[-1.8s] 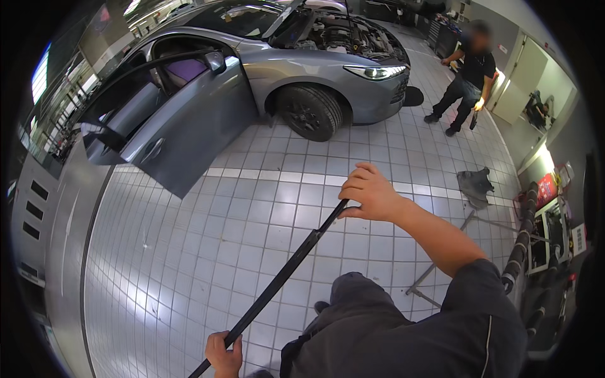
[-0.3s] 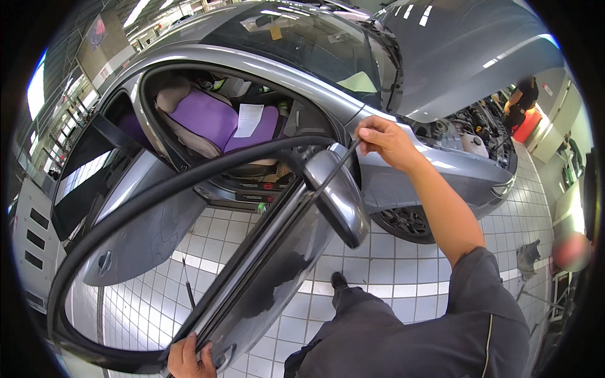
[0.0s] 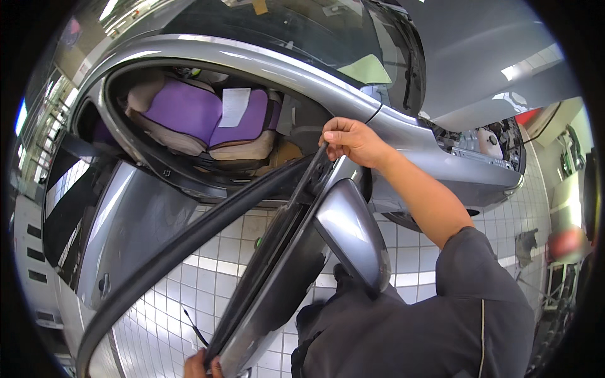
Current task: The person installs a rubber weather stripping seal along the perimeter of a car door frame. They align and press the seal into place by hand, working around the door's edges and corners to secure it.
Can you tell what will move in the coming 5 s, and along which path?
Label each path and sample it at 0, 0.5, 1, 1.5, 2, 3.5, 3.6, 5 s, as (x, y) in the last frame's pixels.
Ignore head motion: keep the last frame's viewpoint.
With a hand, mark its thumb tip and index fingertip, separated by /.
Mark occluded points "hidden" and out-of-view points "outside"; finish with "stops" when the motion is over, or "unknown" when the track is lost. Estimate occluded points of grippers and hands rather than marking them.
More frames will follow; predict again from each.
long black rubber weather strip: (267, 253) (288, 243) (295, 239) stops
left hand: (215, 358)/(203, 352) (234, 339)/(224, 338) (238, 338)/(226, 333) (242, 339)/(234, 332) (237, 338)/(235, 335) (232, 344)/(232, 342) (232, 345)/(233, 343) (243, 347)/(239, 343)
right hand: (327, 133)/(326, 135) (340, 165)/(344, 155) (344, 168)/(347, 171) (342, 167)/(346, 171) (340, 165)/(344, 172) (332, 170)/(338, 176) stops

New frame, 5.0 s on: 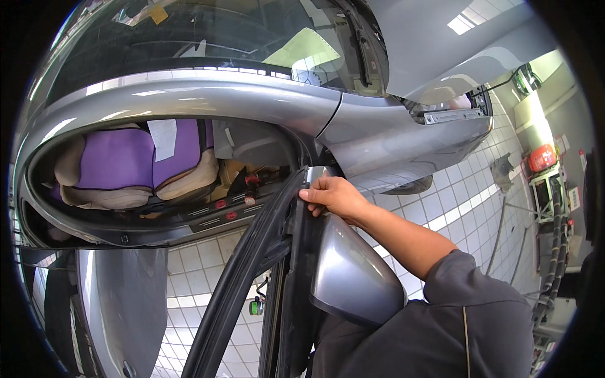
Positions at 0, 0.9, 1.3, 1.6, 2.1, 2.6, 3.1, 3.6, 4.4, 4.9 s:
right hand: (303, 193)/(308, 200) (322, 196)/(309, 190) (303, 194)/(310, 193) (300, 191)/(309, 190) (304, 188)/(311, 189) (304, 189)/(312, 191) (303, 188)/(312, 194) (302, 193)/(314, 196) (300, 196)/(313, 199) (309, 190)/(314, 188)

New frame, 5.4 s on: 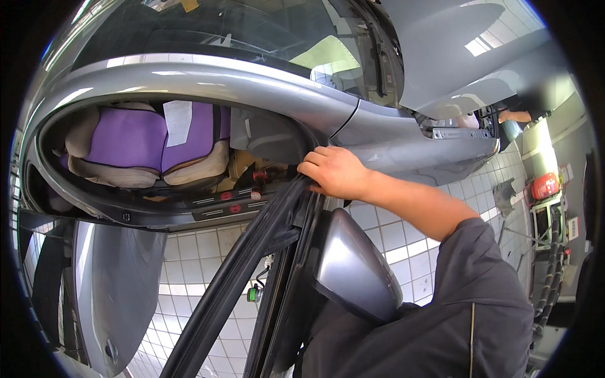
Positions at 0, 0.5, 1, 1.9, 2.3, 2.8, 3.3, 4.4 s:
long black rubber weather strip: (290, 282) (289, 284) (288, 292) (289, 303) (289, 312) (296, 287) (294, 275) (289, 262)
left hand: outside outside outside outside outside/(267, 373) (279, 375)/(269, 372) outside outside/(258, 377)
right hand: (312, 187)/(307, 172) (317, 174)/(313, 169) (324, 171)/(309, 165) (326, 167)/(303, 164) (325, 172)/(304, 163) (330, 182)/(315, 159) (320, 181)/(313, 161) (313, 181)/(314, 166)

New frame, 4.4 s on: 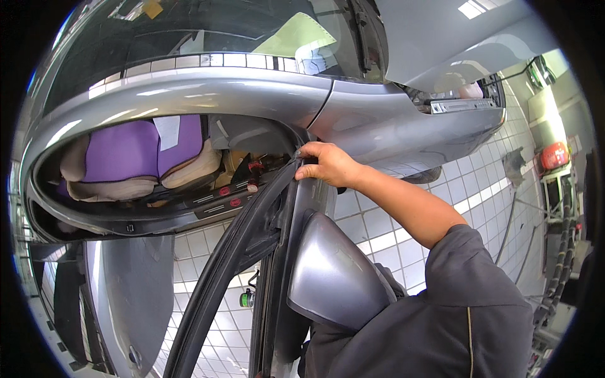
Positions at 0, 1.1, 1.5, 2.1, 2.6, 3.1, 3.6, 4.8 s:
long black rubber weather strip: (279, 265) (284, 269) (290, 283) hidden hidden hidden hidden (281, 293)
left hand: outside/(261, 374) (278, 364)/(264, 357) (280, 364)/(268, 357) unknown
right hand: (296, 178)/(299, 158) (304, 188)/(306, 155) (311, 184)/(309, 158) (310, 185)/(312, 155) (310, 182)/(307, 155) (304, 197)/(303, 156) (299, 189)/(306, 156) (303, 179)/(305, 152)

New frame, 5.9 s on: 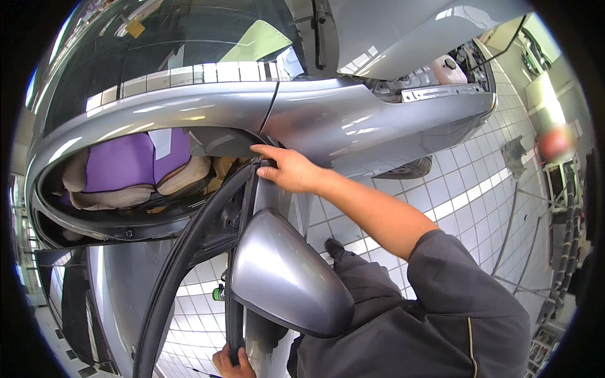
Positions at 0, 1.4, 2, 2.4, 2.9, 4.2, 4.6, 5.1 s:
long black rubber weather strip: (235, 263) (233, 271) (264, 312) (280, 319) (284, 326) (259, 305) (243, 321) (243, 321)
left hand: (243, 349)/(230, 348) (239, 345)/(232, 342) (221, 335)/(229, 336) (223, 336)/(227, 339) (226, 339)/(225, 341) (240, 324)/(231, 327) outside outside
right hand: (259, 174)/(254, 154) (253, 166)/(248, 167) (259, 181)/(249, 167) (251, 191)/(251, 175) (247, 191)/(251, 179) (306, 178)/(284, 163) (359, 269)/(353, 262) outside

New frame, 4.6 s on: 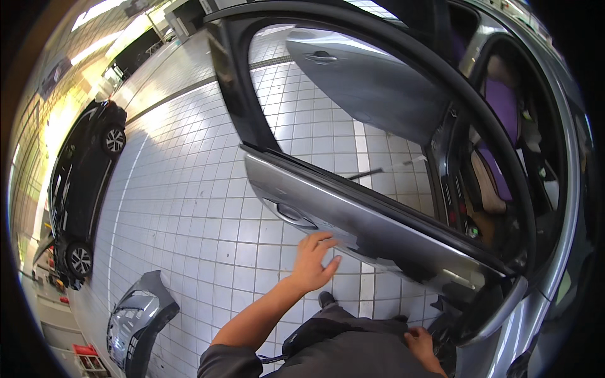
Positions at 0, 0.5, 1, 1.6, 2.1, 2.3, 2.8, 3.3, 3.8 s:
long black rubber weather strip: (364, 198) (364, 198) (394, 218) (412, 227) (404, 226) (404, 227) (405, 227) (403, 229) (398, 226)
left hand: (338, 257)/(337, 241) (241, 194)/(244, 192) (239, 143)/(253, 152) (249, 141)/(256, 150) (252, 143)/(256, 151) (255, 153)/(256, 152) (253, 151)/(257, 150) (255, 149)/(257, 150) (237, 136)/(251, 142)
right hand: (407, 335)/(412, 330) (337, 223)/(338, 214) (263, 152)/(284, 138) (272, 153)/(290, 152) stops

